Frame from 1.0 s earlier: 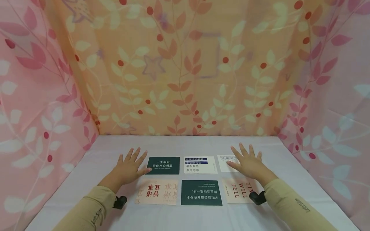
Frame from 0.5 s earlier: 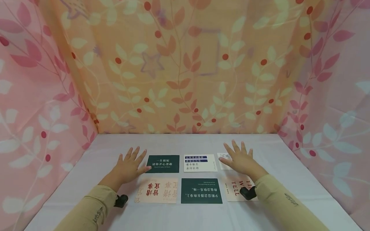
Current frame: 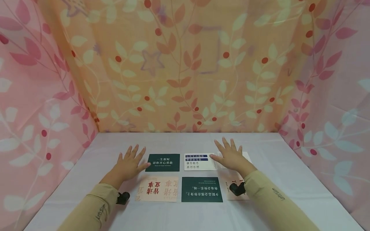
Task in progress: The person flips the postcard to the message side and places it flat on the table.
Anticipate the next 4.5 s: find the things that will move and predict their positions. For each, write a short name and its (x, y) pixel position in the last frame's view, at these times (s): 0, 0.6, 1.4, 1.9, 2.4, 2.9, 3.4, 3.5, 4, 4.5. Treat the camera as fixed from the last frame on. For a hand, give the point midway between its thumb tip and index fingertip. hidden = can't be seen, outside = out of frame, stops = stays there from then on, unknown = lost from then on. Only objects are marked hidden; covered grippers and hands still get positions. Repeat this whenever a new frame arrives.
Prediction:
right hand: (212, 149) (200, 146) (189, 152) (184, 155) (179, 157) (177, 158) (177, 159) stops

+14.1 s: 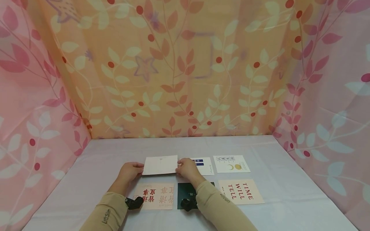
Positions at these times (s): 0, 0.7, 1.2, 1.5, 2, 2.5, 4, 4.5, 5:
left hand: (142, 169) (141, 171) (141, 172) (141, 172) (140, 171) (140, 171) (142, 171) (148, 167) (157, 165)
right hand: (175, 168) (174, 169) (174, 171) (173, 171) (173, 171) (173, 171) (174, 169) (180, 163) (187, 161)

